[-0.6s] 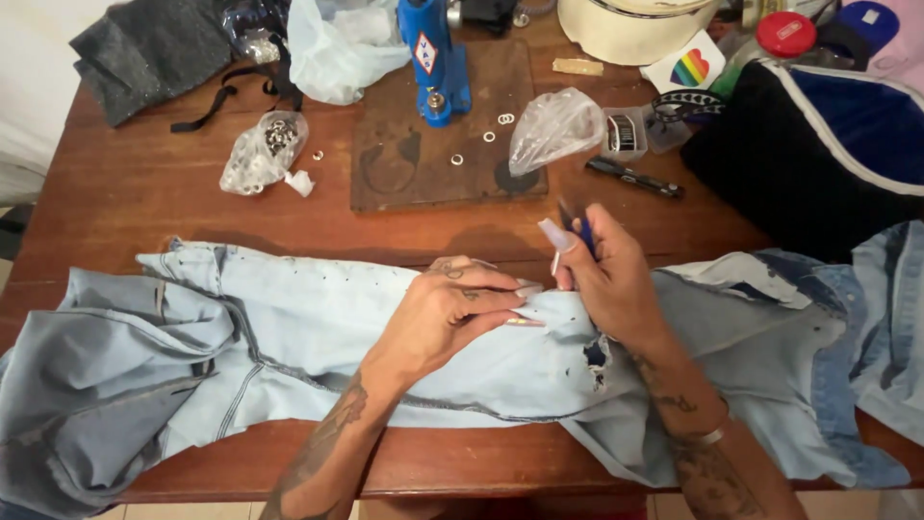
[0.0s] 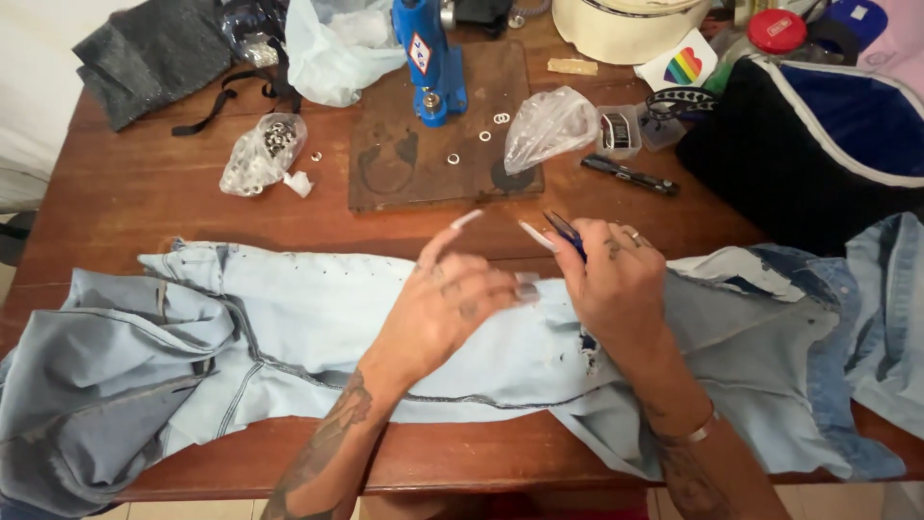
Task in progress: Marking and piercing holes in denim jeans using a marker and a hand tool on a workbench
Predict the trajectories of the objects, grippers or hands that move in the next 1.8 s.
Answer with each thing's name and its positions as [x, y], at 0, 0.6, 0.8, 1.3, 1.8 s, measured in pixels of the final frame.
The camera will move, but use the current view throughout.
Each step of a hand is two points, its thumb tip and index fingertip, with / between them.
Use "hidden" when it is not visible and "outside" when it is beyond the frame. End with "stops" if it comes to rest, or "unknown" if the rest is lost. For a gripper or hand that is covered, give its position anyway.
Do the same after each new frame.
left hand: [518, 305]/[521, 296] [520, 313]/[527, 288] [518, 308]/[530, 296] [515, 310]/[516, 311] [518, 313]/[513, 314]

